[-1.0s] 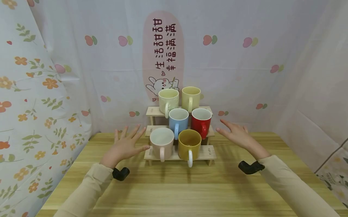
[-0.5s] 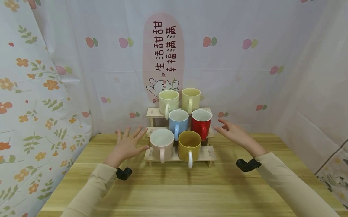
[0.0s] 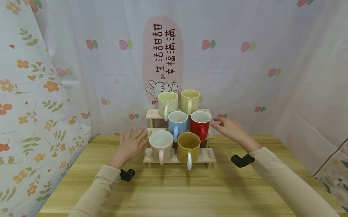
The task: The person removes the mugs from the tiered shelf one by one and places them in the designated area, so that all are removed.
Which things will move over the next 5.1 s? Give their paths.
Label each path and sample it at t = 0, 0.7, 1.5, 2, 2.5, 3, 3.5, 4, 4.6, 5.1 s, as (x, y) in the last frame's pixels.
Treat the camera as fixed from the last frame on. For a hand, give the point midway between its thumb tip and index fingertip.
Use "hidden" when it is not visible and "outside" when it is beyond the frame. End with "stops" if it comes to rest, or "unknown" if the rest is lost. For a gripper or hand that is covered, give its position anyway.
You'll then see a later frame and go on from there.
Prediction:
pale yellow mug: (190, 101) (190, 101) (190, 101) (190, 101) (190, 101) (189, 101) (190, 101) (190, 100) (194, 95) (205, 96)
right hand: (214, 121) (211, 116) (206, 112) (204, 109) (194, 107) (191, 108) (191, 106) (192, 105) (200, 98) (212, 99)

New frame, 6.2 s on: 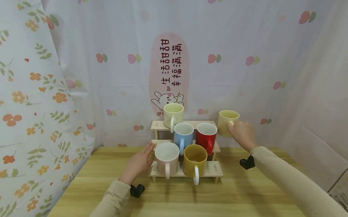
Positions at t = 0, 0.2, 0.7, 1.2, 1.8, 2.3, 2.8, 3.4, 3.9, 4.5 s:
pale yellow mug: (228, 123) (227, 128) (225, 140) (224, 146) (221, 144) (219, 145) (218, 148) stops
right hand: (236, 128) (235, 133) (232, 145) (229, 150) (224, 152) (220, 153) (221, 151) (231, 148) (228, 138) (221, 129)

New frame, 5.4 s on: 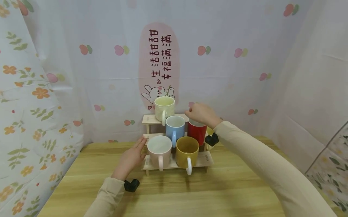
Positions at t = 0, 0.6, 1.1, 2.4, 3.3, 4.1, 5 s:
pale green mug: (164, 108) (164, 108) (164, 108) (162, 108) (169, 96) (189, 96) (217, 101)
right hand: (190, 115) (180, 113) (169, 112) (166, 112) (176, 103) (197, 103) (226, 109)

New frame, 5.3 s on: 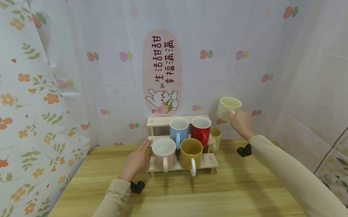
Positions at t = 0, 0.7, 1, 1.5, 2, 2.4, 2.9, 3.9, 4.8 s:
pale green mug: (228, 109) (234, 124) (234, 131) (232, 139) (229, 138) stops
right hand: (237, 117) (241, 132) (240, 139) (238, 147) (235, 148) (233, 148) (234, 146) (233, 138) (214, 138)

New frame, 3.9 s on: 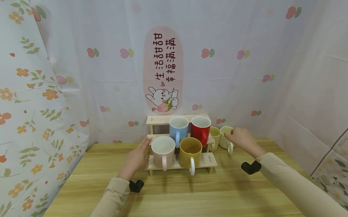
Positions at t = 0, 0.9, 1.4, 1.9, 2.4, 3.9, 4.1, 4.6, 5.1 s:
red mug: (201, 130) (201, 130) (200, 130) (200, 130) (202, 129) (240, 135) (244, 137) (248, 144) (248, 148)
right hand: (233, 138) (214, 137) (205, 140) (207, 139) (212, 136) (252, 144) (255, 147) (257, 153) (256, 157)

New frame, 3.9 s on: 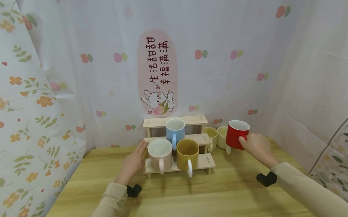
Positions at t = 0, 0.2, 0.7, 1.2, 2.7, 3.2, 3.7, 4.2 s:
red mug: (237, 134) (240, 137) (245, 143) (245, 147) (241, 137) stops
right hand: (248, 143) (252, 146) (255, 152) (254, 156) (248, 146) (245, 145) (247, 146) (241, 144)

